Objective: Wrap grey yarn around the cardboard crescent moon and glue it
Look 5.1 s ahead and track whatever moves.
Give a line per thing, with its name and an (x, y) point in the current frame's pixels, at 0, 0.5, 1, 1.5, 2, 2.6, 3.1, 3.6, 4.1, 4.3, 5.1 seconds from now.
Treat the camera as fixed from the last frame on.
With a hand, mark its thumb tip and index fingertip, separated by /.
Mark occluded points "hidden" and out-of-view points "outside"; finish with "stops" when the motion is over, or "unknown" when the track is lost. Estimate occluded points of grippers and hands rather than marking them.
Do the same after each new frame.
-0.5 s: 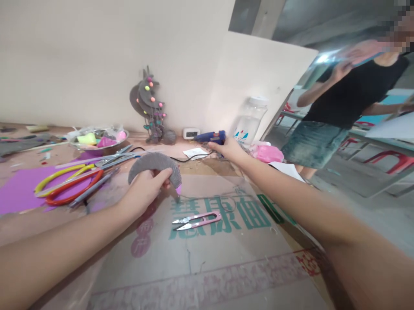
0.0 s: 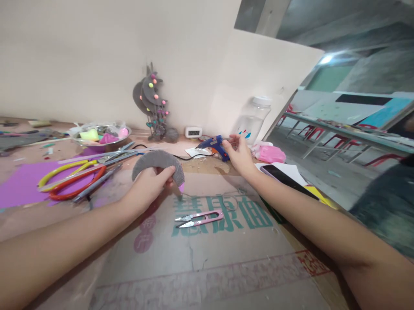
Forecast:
grey yarn-wrapped crescent moon: (159, 160) (158, 159) (159, 160) (161, 161) (162, 161) (164, 162) (166, 162) (167, 159) (167, 160) (168, 160) (172, 161)
grey yarn strand: (187, 197) (185, 197) (190, 180) (190, 182) (189, 188) (190, 187) (191, 182) stops
left hand: (175, 168)/(171, 186) (174, 166)/(171, 184) (174, 170)/(170, 185) (176, 170)/(172, 186) (177, 173)/(173, 188) (179, 173)/(174, 189) (181, 173)/(175, 189) (182, 172)/(175, 188) (184, 173)/(176, 190) (184, 173)/(176, 190) (188, 176)/(179, 191)
right hand: (223, 141)/(229, 135) (189, 200)/(190, 204) (195, 173)/(195, 180) (192, 184)/(196, 177) (192, 184)/(192, 187) (193, 182)/(192, 185) (193, 176)/(190, 181) (193, 179)/(191, 180) (193, 183)/(194, 186) stops

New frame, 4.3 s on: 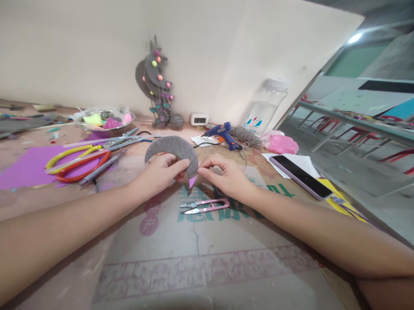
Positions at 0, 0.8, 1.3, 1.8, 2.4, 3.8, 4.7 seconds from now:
right hand: (199, 170)/(201, 174) (198, 167)/(199, 173) (197, 169)/(198, 174) (196, 173)/(197, 176) (203, 161)/(198, 169) (210, 161)/(210, 157) (202, 165)/(200, 172)

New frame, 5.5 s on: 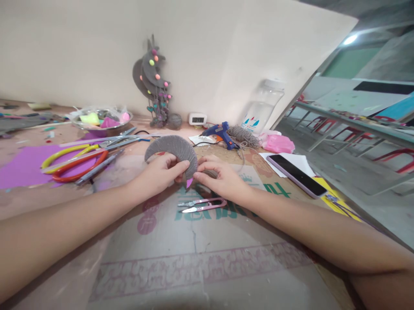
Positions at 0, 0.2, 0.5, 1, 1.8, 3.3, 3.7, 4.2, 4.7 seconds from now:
grey yarn strand: (195, 177) (195, 175) (204, 166) (198, 166) (195, 174) (213, 173) (213, 173) (194, 173) (193, 171)
left hand: (191, 162)/(182, 179) (190, 160)/(182, 178) (188, 158)/(181, 174) (188, 156)/(180, 172) (188, 157)/(184, 173) (190, 153)/(183, 166) (190, 157)/(184, 170) (192, 163)/(186, 173) (194, 163)/(187, 173)
right hand: (193, 175)/(194, 180) (195, 172)/(195, 180) (211, 151)/(205, 153) (205, 164)/(200, 163) (196, 173)/(198, 177) (233, 134)/(239, 135) (201, 165)/(199, 152) (196, 173)/(195, 170) (196, 173)/(194, 170)

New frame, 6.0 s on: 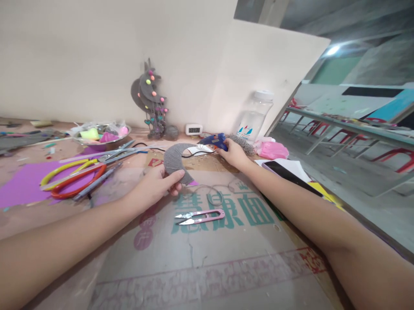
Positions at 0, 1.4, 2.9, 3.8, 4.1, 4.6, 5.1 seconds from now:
grey yarn-wrapped crescent moon: (173, 160) (167, 157) stops
blue hot glue gun: (215, 140) (223, 183) (222, 183) (222, 183) (222, 183) (224, 179) (238, 149)
left hand: (187, 171)/(179, 181) (181, 166)/(176, 179) (182, 166)/(177, 173) (182, 167)/(177, 174) (182, 167)/(176, 178) (182, 167)/(176, 178) (183, 168)/(178, 176)
right hand: (217, 149)/(220, 144) (214, 195)/(220, 191) (214, 192)/(221, 192) (213, 193)/(220, 193) (214, 192)/(219, 191) (216, 188)/(223, 187) (233, 155)/(233, 170)

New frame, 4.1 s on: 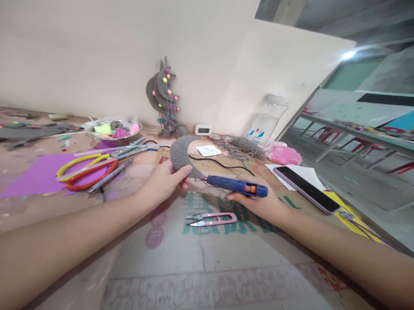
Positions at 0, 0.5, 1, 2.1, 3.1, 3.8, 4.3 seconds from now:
grey yarn-wrapped crescent moon: (179, 153) (179, 153) (180, 154) (182, 158) (185, 162) (192, 174) (192, 174)
blue hot glue gun: (236, 186) (237, 183) (256, 153) (228, 145) stops
left hand: (195, 167)/(188, 178) (195, 167)/(188, 178) (196, 168)/(191, 176) (197, 169)/(191, 181) (196, 169)/(191, 182) (199, 172)/(199, 167) (202, 187)/(199, 174)
right hand: (226, 195)/(231, 195) (229, 192)/(235, 191) (249, 158)/(246, 174) (206, 191)/(214, 184) (213, 182)/(209, 174) (208, 189)/(209, 196) (211, 188)/(211, 195)

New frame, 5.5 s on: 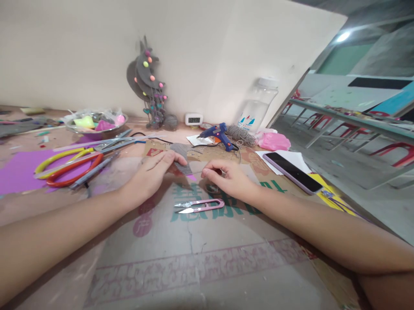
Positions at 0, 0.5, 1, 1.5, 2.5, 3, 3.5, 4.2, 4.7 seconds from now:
grey yarn-wrapped crescent moon: (179, 157) (181, 153) (183, 154) (189, 159) (194, 154) (188, 152) stops
grey yarn strand: (201, 175) (208, 164) (211, 167) (198, 169) (202, 164) (202, 176) stops
left hand: (176, 152)/(185, 163) (184, 160)/(191, 162) (177, 154)/(194, 164) (192, 174)/(198, 176) (185, 182)/(199, 168) (189, 179)/(196, 163) (185, 180)/(196, 164) (188, 179)/(195, 167) (186, 176)/(195, 166)
right hand: (204, 171)/(205, 179) (218, 151)/(212, 148) (223, 139)/(218, 154) (196, 169)/(201, 178) (201, 160)/(201, 170) (205, 176)/(203, 167) (202, 178)/(202, 174) (204, 176)/(204, 179) (205, 176)/(204, 180)

